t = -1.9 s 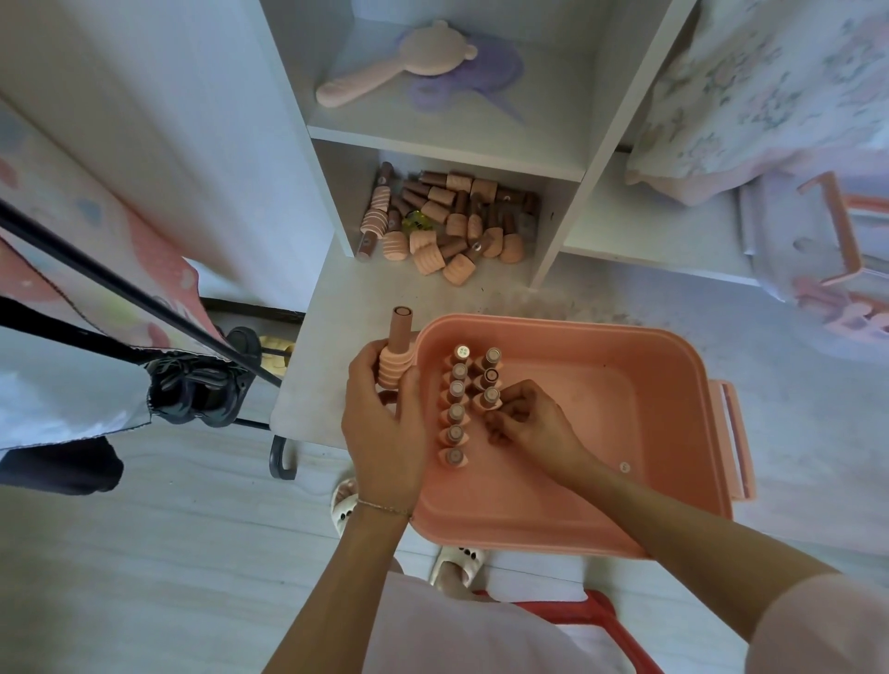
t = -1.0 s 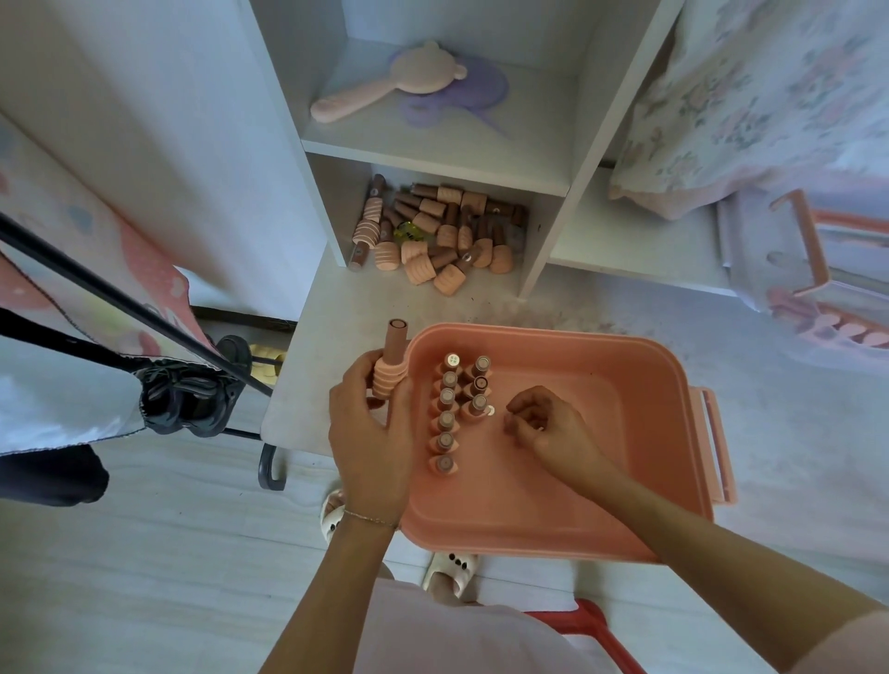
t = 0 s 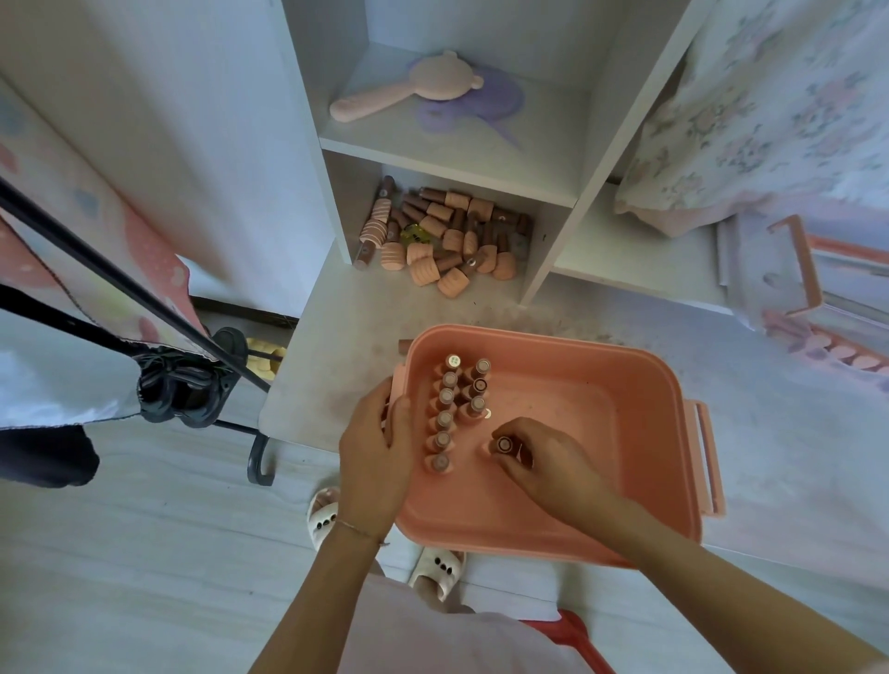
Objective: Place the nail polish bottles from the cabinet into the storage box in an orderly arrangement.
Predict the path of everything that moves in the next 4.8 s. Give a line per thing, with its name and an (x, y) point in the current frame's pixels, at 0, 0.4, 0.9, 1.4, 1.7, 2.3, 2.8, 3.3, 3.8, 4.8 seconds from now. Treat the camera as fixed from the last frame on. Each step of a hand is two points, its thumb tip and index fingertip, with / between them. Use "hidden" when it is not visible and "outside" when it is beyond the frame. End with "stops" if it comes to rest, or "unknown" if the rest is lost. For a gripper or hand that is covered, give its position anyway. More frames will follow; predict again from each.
peach nail polish bottle with brown cap: (500, 446) (496, 448) (476, 431) stops
peach nail polish bottle with brown cap: (458, 278) (458, 278) (458, 278) (458, 278) (458, 278) (458, 278) (458, 278) (463, 283) (475, 278) (503, 473)
peach nail polish bottle with brown cap: (407, 346) (407, 346) (407, 346) (407, 346) (407, 346) (407, 346) (407, 346) (422, 324) (342, 257) (337, 426)
left hand: (404, 391)/(413, 374) (402, 395)/(410, 374) (401, 395)/(409, 372) (402, 394)/(407, 372) (403, 394)/(409, 373) (401, 385)/(406, 376) (406, 320)/(399, 305) (411, 339)/(408, 331) (376, 265)/(368, 264) (341, 382)/(356, 381)
right hand: (492, 448)/(493, 436) (496, 454)/(500, 436) (477, 441)/(487, 433) (475, 440)/(485, 431) (473, 438)/(483, 430) (516, 392)/(503, 379) (456, 281)/(456, 284) (450, 284)/(456, 280) (464, 279)/(471, 263) (495, 471)/(495, 452)

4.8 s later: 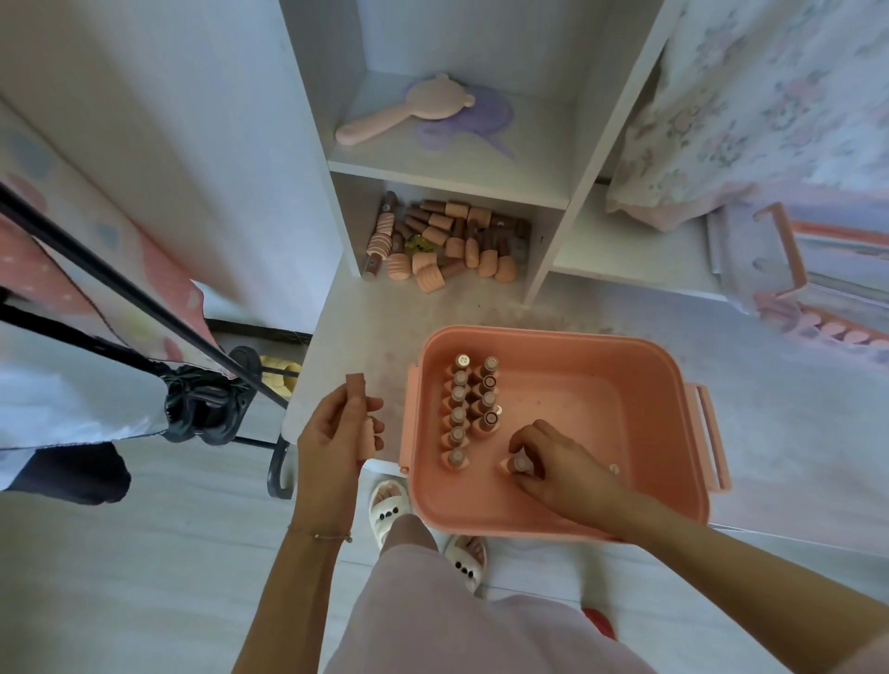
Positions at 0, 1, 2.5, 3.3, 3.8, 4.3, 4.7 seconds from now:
peach nail polish bottle with brown cap: (517, 464) (496, 450) (484, 444) stops
peach nail polish bottle with brown cap: (361, 420) (365, 422) (367, 420) (476, 426) (506, 477) (485, 469) (483, 466)
left hand: (360, 384)/(373, 383) (364, 398)/(374, 387) (364, 395)/(373, 381) (480, 433)/(477, 401) (410, 411)/(424, 388) (406, 412)/(417, 390) (405, 412)/(416, 391)
right hand: (509, 462)/(508, 445) (496, 450)/(495, 437) (487, 450)/(486, 437) (509, 406)/(507, 399) (504, 480)/(502, 471) (493, 486)/(486, 467) (490, 476)/(488, 463)

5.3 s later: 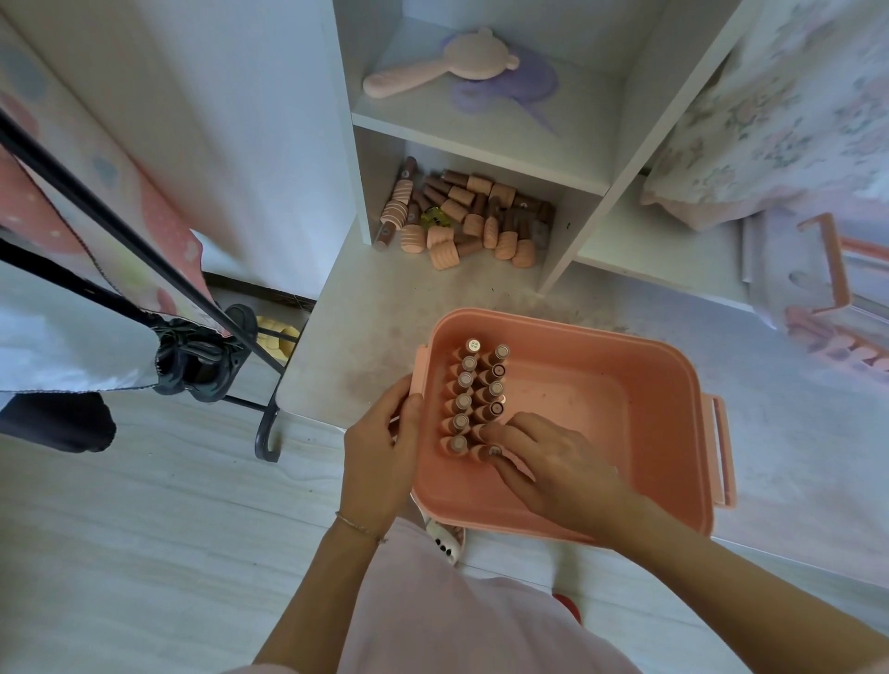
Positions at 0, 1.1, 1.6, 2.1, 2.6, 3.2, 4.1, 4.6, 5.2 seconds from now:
right hand: (491, 461)/(484, 437) (494, 426)/(490, 419) (495, 424)/(492, 416) (489, 465)/(485, 449) (484, 447)/(481, 430) (458, 441)/(464, 434) (491, 457)/(496, 445) (458, 441)/(461, 429) (478, 445)/(478, 432)

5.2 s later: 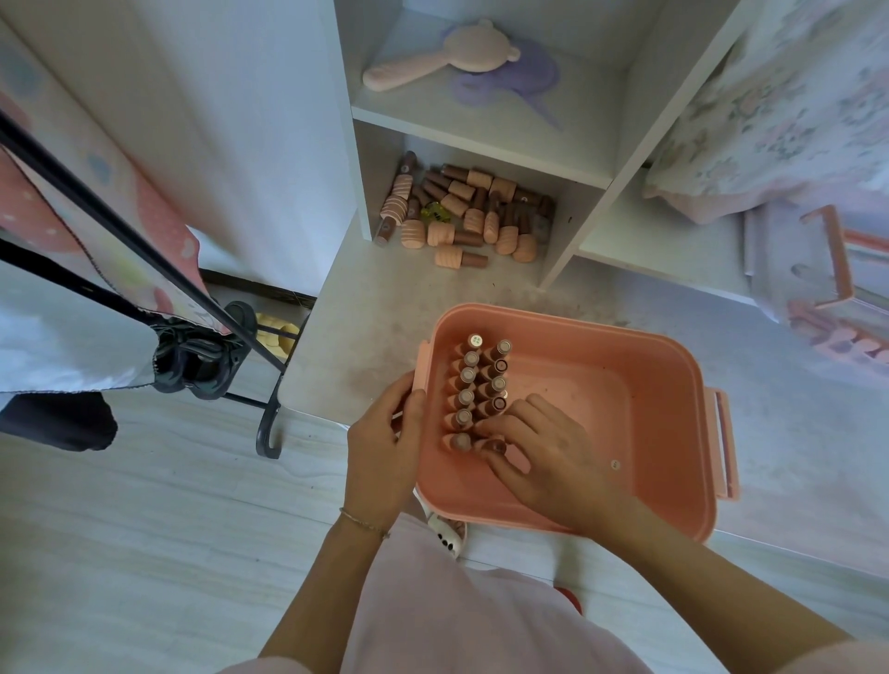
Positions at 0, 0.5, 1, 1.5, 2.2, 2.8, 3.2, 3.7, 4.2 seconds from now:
left hand: (415, 389)/(431, 371) (427, 390)/(420, 364) (472, 438)/(462, 442) (463, 453)/(459, 450) (434, 414)/(422, 370) (433, 410)/(435, 388) (432, 412)/(432, 389) (410, 329)/(413, 311) (407, 253)/(397, 213)
right hand: (481, 440)/(481, 427) (498, 460)/(496, 438) (491, 456)/(494, 441) (493, 453)/(493, 439) (515, 459)/(519, 439) (476, 456)/(504, 465) (480, 457)/(506, 464) (539, 360)/(539, 369) (465, 260)/(456, 239)

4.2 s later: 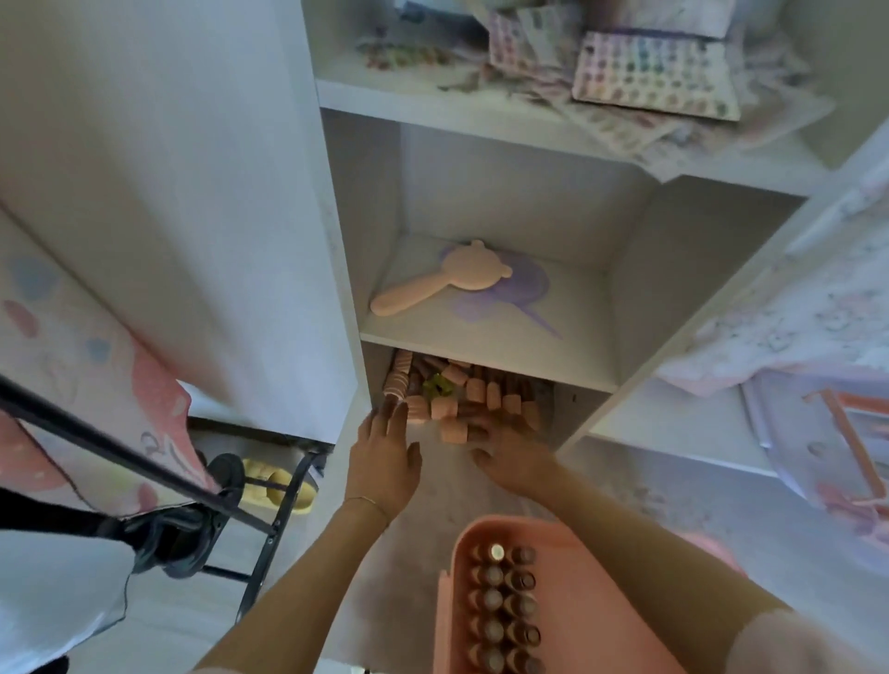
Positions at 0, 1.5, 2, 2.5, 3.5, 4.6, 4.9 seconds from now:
peach nail polish bottle with brown cap: (463, 432) (631, 599) (580, 578) (554, 558) hidden (552, 559) (552, 559)
ribbed peach nail polish bottle: (394, 392) (392, 536) (478, 552) (481, 551) (564, 615) (563, 578) (567, 581)
left hand: (412, 438)/(400, 395) (405, 494)/(417, 507) (479, 539)/(470, 496) (482, 538)/(475, 503) (566, 592)/(579, 570) (457, 552)/(465, 517) (456, 550)/(464, 515)
right hand: (472, 439)/(461, 414) (617, 598)/(630, 562) (570, 587)/(564, 571) (549, 568)/(548, 549) (563, 620)/(563, 573) (559, 597)/(556, 574) (559, 593)/(569, 580)

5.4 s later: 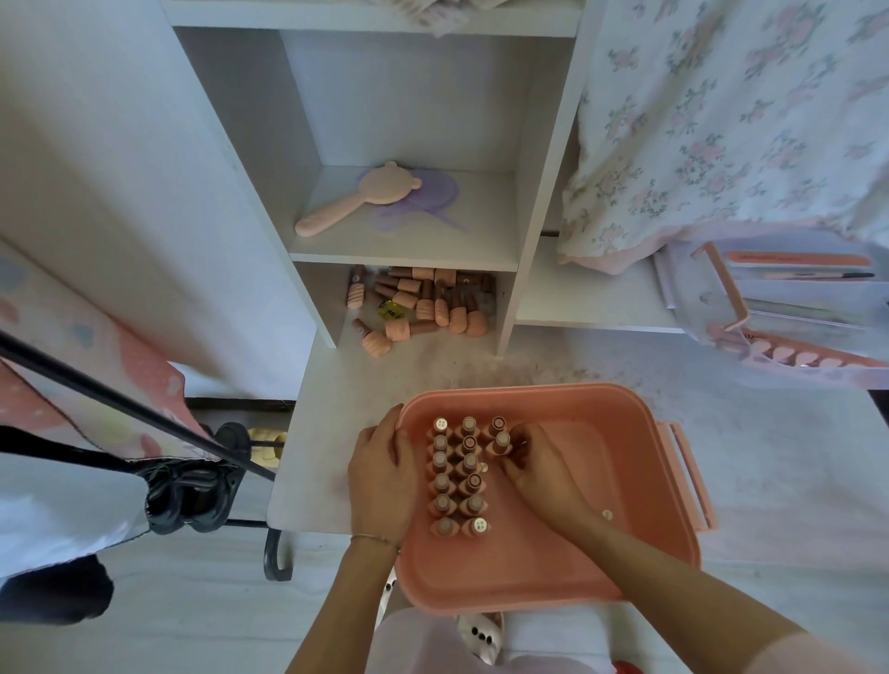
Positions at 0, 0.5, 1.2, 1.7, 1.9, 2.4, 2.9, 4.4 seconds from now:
peach nail polish bottle with brown cap: (476, 320) (476, 320) (476, 320) (468, 320) (465, 320) (458, 320) (469, 337) (504, 462)
ribbed peach nail polish bottle: (374, 341) (374, 341) (374, 341) (374, 341) (369, 337) (371, 346) (365, 358) (409, 418)
left hand: (398, 420)/(405, 396) (397, 421)/(406, 394) (406, 418)/(413, 405) (364, 357)/(356, 355) (371, 342)/(363, 348) (377, 356)/(371, 350) (378, 362)/(370, 338) (422, 426)/(410, 400)
right hand: (500, 457)/(507, 445) (497, 457)/(503, 444) (524, 438)/(520, 426) (435, 317)/(437, 319) (429, 301)/(439, 306) (435, 329)/(443, 313) (462, 352)/(457, 325) (510, 477)/(509, 462)

